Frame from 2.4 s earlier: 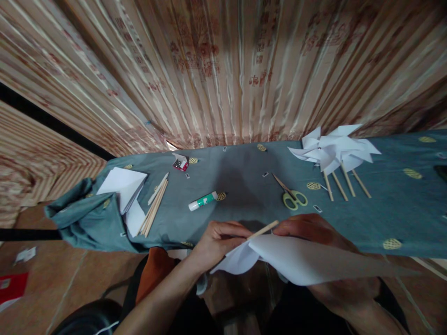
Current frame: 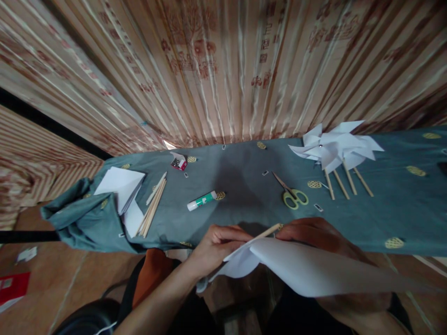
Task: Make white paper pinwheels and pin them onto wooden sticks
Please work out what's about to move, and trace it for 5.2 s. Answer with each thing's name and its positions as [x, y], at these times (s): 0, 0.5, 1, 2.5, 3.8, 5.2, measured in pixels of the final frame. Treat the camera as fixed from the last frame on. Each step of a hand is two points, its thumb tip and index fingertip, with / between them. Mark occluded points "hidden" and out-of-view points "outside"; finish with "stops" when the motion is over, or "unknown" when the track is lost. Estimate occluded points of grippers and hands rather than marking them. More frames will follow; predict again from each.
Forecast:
white paper pinwheel: [274, 258] [276, 260] hidden [262, 217] [271, 303] [273, 233]
wooden stick: [260, 237] [262, 239] [262, 238] [230, 252] [255, 248] hidden
left hand: [249, 244]/[257, 246] [252, 246]/[256, 245] [253, 245]/[257, 243] [243, 241]/[242, 239] [255, 270]/[249, 256] [251, 260]/[247, 246]

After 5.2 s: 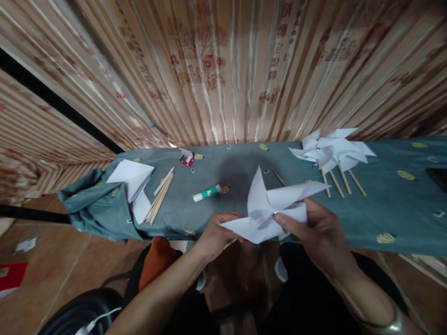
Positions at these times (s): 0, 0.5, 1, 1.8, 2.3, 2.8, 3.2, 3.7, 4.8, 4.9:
white paper pinwheel: [272, 213] [252, 199] [235, 219] [264, 236] [259, 208] [242, 196] stops
wooden stick: hidden [227, 248] [231, 268] [233, 259] [242, 180] [242, 185] [246, 186] [250, 186] stops
left hand: [252, 238]/[248, 229] [244, 231]/[239, 226] [239, 252]/[234, 244] [236, 251]/[237, 242] [243, 185]/[242, 187] [238, 194]/[238, 197] [235, 195]/[237, 202] stops
right hand: [274, 217]/[275, 209] [254, 204]/[256, 197] [236, 223]/[237, 215] [265, 240]/[261, 226] [262, 199]/[254, 202] [255, 195]/[246, 185] [255, 196]/[248, 186] [253, 192]/[247, 188] stops

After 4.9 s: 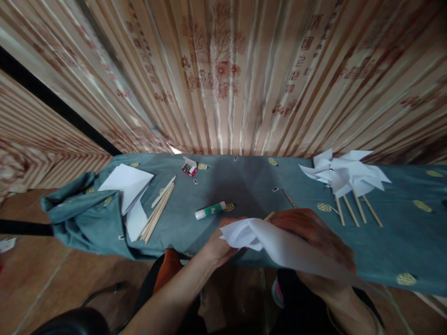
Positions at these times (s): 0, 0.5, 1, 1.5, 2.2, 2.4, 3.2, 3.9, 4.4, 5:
white paper pinwheel: [267, 237] [265, 206] [251, 231] [248, 240] stops
wooden stick: [268, 218] [239, 240] [241, 284] [245, 299] [248, 297] [248, 297] [255, 294] [258, 290] [259, 290] [254, 291]
left hand: [253, 231]/[250, 231] [256, 229]/[249, 229] [250, 263]/[247, 260] [254, 280]/[249, 269] unknown
right hand: [278, 235]/[271, 228] [268, 209]/[270, 203] [252, 233]/[252, 220] [251, 243]/[251, 233] [248, 241]/[253, 232] [248, 241]/[253, 232] [249, 242]/[255, 235] [249, 241]/[255, 235] [248, 240]/[255, 235] [246, 239]/[251, 232]

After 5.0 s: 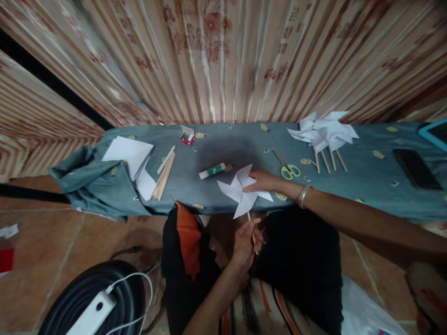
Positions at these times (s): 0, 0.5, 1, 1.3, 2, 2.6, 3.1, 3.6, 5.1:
white paper pinwheel: [242, 191] [243, 185] [246, 187] [248, 189] [248, 191] [248, 191] [246, 191] [247, 186] [246, 113]
wooden stick: [250, 221] [247, 215] [248, 215] [250, 217] [250, 218] [251, 216] [250, 215] [249, 216] [243, 148]
left hand: [255, 221]/[261, 220] [252, 217]/[257, 218] [254, 217]/[259, 219] [255, 218]/[262, 221] [254, 218]/[261, 222] [256, 217]/[262, 222] [256, 217]/[262, 222] [255, 217]/[259, 220] [246, 154]/[243, 155]
right hand: [242, 191]/[245, 187] [243, 181]/[251, 188] [247, 182]/[255, 182] [247, 185]/[258, 180] [246, 193]/[258, 184] [246, 192]/[258, 185] [245, 193]/[258, 186] [250, 180]/[263, 180] [241, 163]/[239, 168]

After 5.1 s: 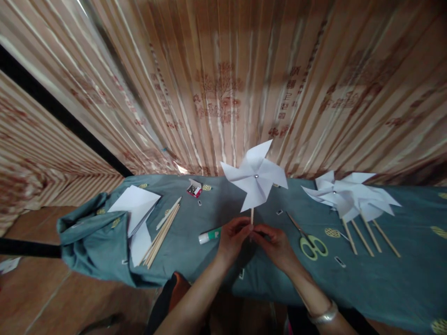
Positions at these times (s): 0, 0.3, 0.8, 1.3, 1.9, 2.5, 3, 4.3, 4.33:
white paper pinwheel: [256, 176] [254, 176] [268, 183] [273, 185] [263, 178] [268, 181] stops
wooden stick: [252, 214] [252, 215] [258, 225] [262, 224] [255, 211] [259, 213] [259, 216] [258, 220] [258, 220]
left hand: [255, 225]/[253, 222] [255, 225]/[252, 225] [261, 231]/[259, 231] [263, 231]/[261, 232] [256, 225]/[255, 225] [261, 227]/[257, 227] [260, 227]/[258, 226] [260, 230]/[257, 231] [261, 230]/[257, 231]
right hand: [250, 233]/[248, 238] [249, 233]/[246, 237] [305, 196]/[305, 189] [310, 196]/[306, 194] [269, 220]/[265, 221] [279, 203]/[279, 200] [271, 211]/[270, 212] [314, 203]/[310, 206] [315, 201]/[311, 202]

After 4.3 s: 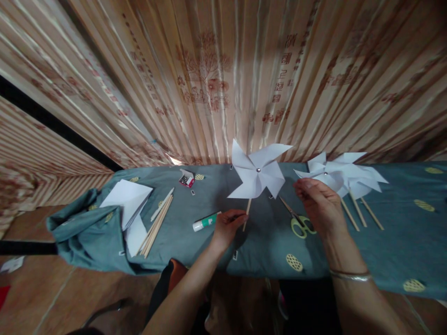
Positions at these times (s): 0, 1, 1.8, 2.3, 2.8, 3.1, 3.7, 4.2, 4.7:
right hand: [302, 184]/[299, 184] [264, 210]/[260, 213] [274, 195]/[276, 197] [281, 199]/[279, 202] [284, 191]/[286, 190] [272, 198]/[274, 200] [255, 210]/[253, 215] [274, 192]/[273, 186] [277, 192]/[277, 190]

